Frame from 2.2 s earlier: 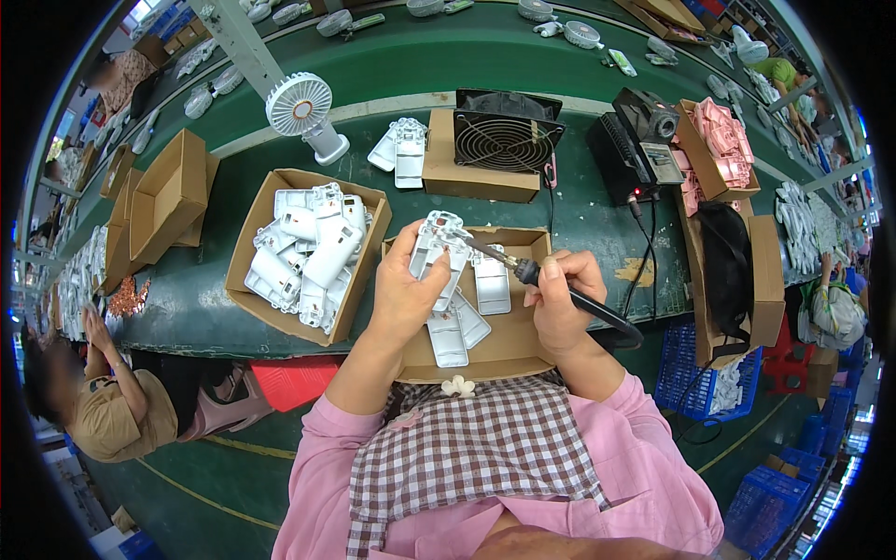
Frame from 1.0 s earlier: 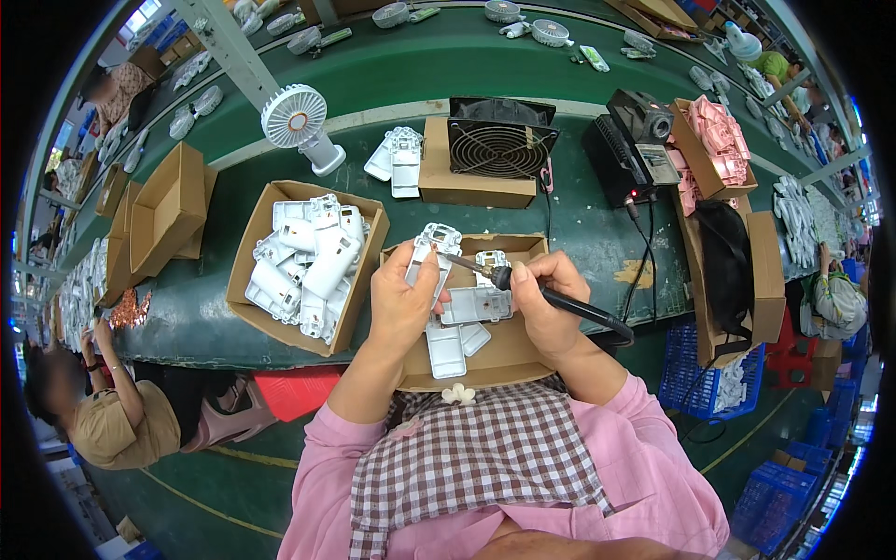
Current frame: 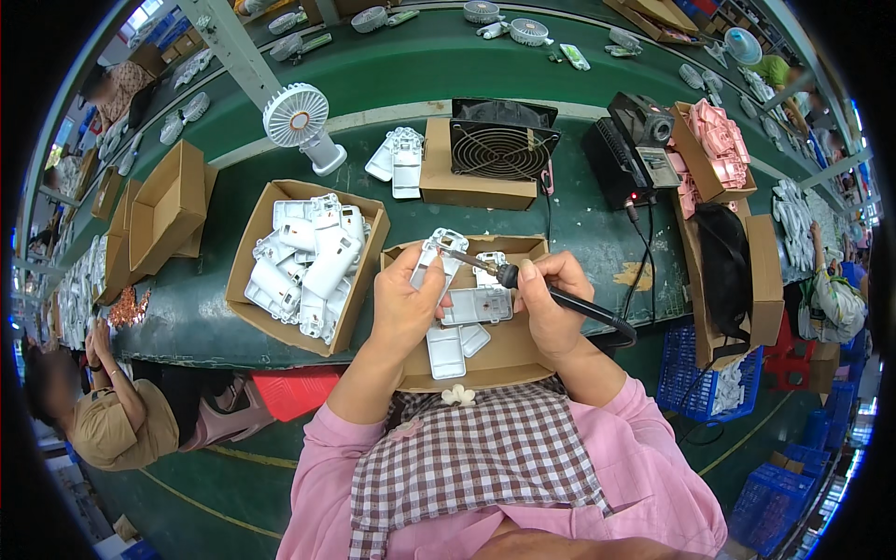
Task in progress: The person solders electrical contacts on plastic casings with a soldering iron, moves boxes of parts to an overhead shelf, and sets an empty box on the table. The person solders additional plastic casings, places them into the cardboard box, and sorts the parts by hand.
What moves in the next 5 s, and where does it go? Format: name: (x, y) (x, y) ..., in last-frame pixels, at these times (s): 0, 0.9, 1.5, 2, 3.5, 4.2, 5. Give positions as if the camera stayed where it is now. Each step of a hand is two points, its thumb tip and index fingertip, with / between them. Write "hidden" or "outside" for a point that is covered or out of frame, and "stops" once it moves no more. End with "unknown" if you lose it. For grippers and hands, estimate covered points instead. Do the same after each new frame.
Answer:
black soldering iron: (524, 281) (546, 282) (531, 282) (532, 282) (533, 276) stops
white plastic casing: (437, 263) (434, 286) stops
stack of white plastic casings: hidden hidden (318, 268) (298, 259) (257, 313) (268, 322) (249, 318)
left hand: (441, 260)/(449, 253) (397, 263)/(380, 239) (319, 284)/(302, 246) (321, 223)/(298, 220) (249, 324)/(249, 301) (262, 333)/(258, 307) (251, 336)/(256, 296)
right hand: (523, 267)/(530, 277) (550, 268)/(555, 277) (532, 269)/(541, 279) (532, 269)/(541, 279) (537, 258)/(544, 272) (537, 258)/(544, 271) (544, 256)/(551, 268)

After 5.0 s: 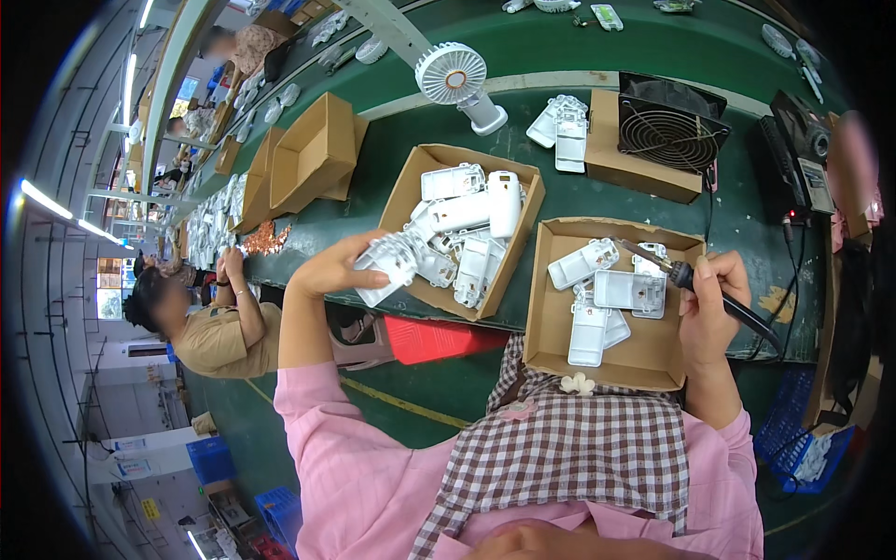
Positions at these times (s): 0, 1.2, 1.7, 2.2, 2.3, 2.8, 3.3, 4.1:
black soldering iron: (693, 281) (710, 293) (681, 284) (677, 284) (678, 285) (679, 284) (678, 283) (694, 290)
stack of white plastic casings: (389, 266) (598, 254) (587, 236) (587, 237) (588, 238) (590, 237) (592, 240) (597, 243)
left hand: (388, 284)/(400, 245) (609, 268)/(599, 230) (605, 249)/(591, 216) (603, 250)/(591, 218) (604, 250)/(592, 218) (605, 250)/(591, 218) (607, 255)/(594, 221) (613, 258)/(594, 219)
right hand: (701, 262)/(704, 276) (721, 288)/(723, 286) (684, 276)/(690, 282) (678, 271)/(683, 282) (678, 271)/(684, 282) (680, 271)/(684, 283) (683, 271)/(687, 282) (702, 278)/(703, 286)

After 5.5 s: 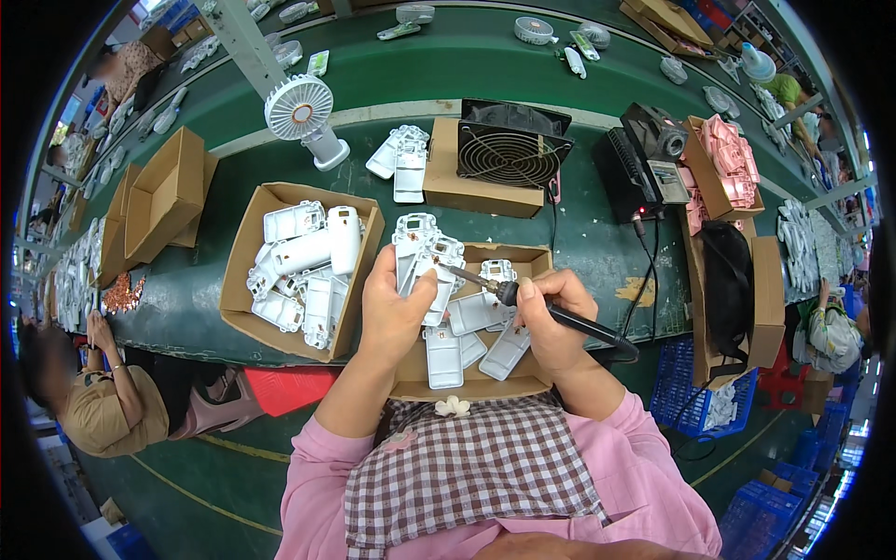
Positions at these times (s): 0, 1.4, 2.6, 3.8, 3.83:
right hand: (520, 286)/(528, 294) (544, 291)/(551, 297) (512, 288)/(520, 296) (528, 284)/(536, 292) (534, 284)/(541, 293)

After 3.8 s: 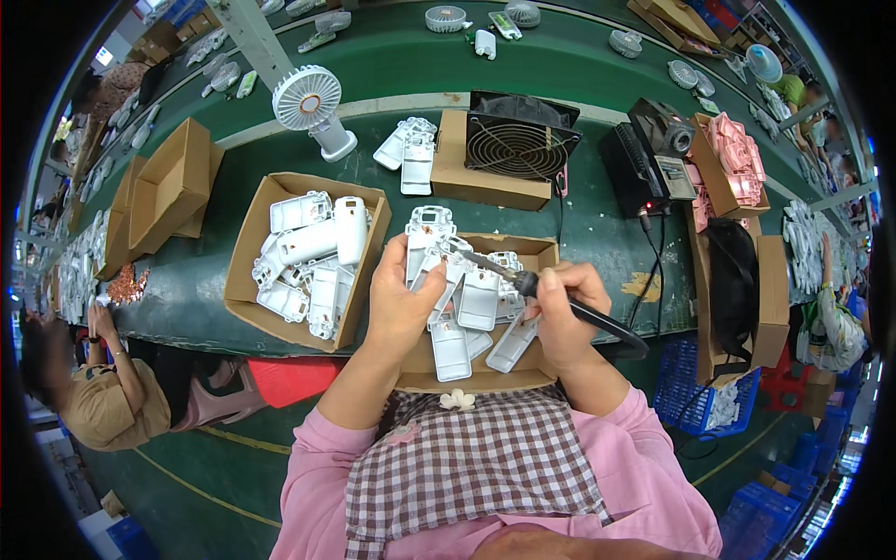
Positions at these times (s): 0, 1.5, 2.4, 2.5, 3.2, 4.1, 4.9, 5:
black soldering iron: (540, 288) (530, 284) (554, 286) (555, 285) (544, 285) (521, 305) (516, 310) (514, 306)
cardboard box of white casings: (307, 260) (307, 260) (307, 260) (307, 260) (286, 249) stops
stack of white plastic casings: (434, 258) (441, 264) (443, 271) (441, 280) stops
left hand: (446, 268)/(435, 239) (444, 263)/(452, 256) (450, 274)/(449, 261) (428, 287)/(411, 253) (245, 317)/(246, 303) (215, 249)/(232, 245) (249, 261)/(238, 264) (253, 255)/(237, 248)
right hand: (541, 276)/(547, 286) (532, 271)/(537, 282) (559, 272)/(563, 284) (562, 269)/(564, 282) (547, 270)/(551, 282) (514, 297)/(520, 303) (507, 300)/(515, 308) (506, 299)/(513, 303)

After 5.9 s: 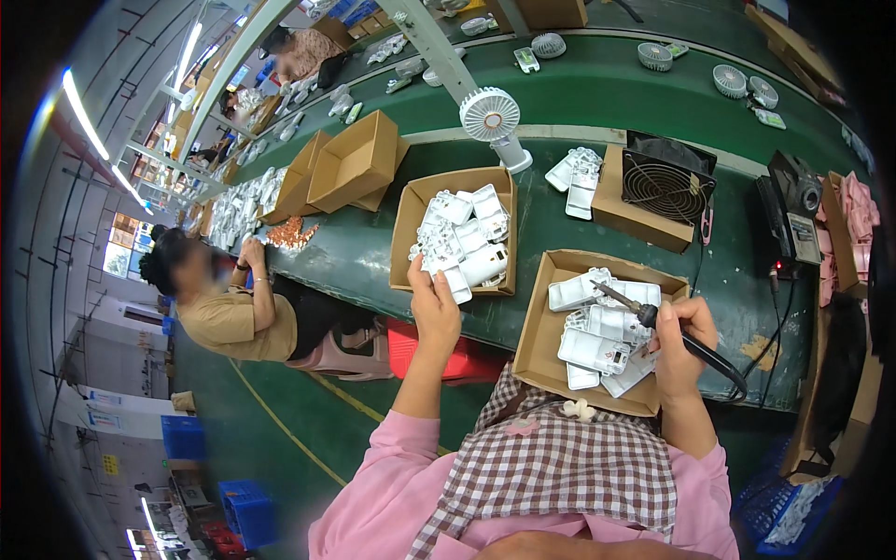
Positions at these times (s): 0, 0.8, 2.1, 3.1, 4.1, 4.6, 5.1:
black soldering iron: (658, 322) (662, 317) (663, 318) (684, 323) (655, 312) stops
cardboard box of white casings: (455, 232) (452, 256) (445, 252) stops
stack of white plastic casings: (442, 266) (411, 261) (444, 219) (449, 237) (584, 257) stops
left hand: (440, 275)/(424, 256) (406, 264)/(394, 249) (439, 209)/(446, 213) (420, 238)/(466, 198) (597, 272)/(589, 246) stops
right hand: (663, 309)/(668, 321) (670, 299)/(673, 316) (667, 301)/(671, 317) (694, 310)/(694, 321) (658, 304)/(661, 312) stops

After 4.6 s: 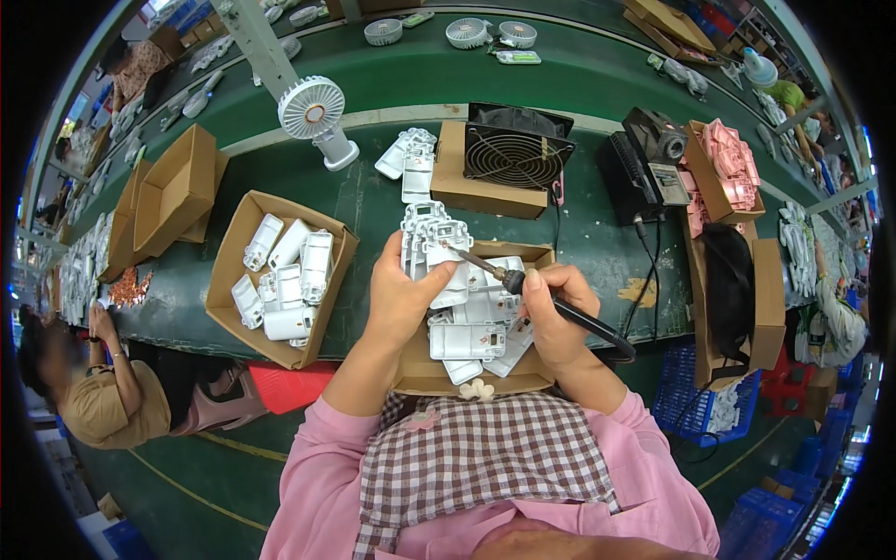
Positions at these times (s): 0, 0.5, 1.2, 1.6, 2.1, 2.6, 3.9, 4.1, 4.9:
black soldering iron: (526, 288) (526, 288) (526, 287) (526, 286) (547, 293) (527, 292) (527, 291) (526, 290) (541, 296)
right hand: (526, 278)/(532, 285) (530, 277)/(534, 287) (528, 278)/(533, 285) (527, 277)/(532, 285) (552, 281)/(552, 285) (527, 281)/(531, 289) (526, 279)/(531, 287) (525, 279)/(530, 288) (546, 285)/(545, 292)

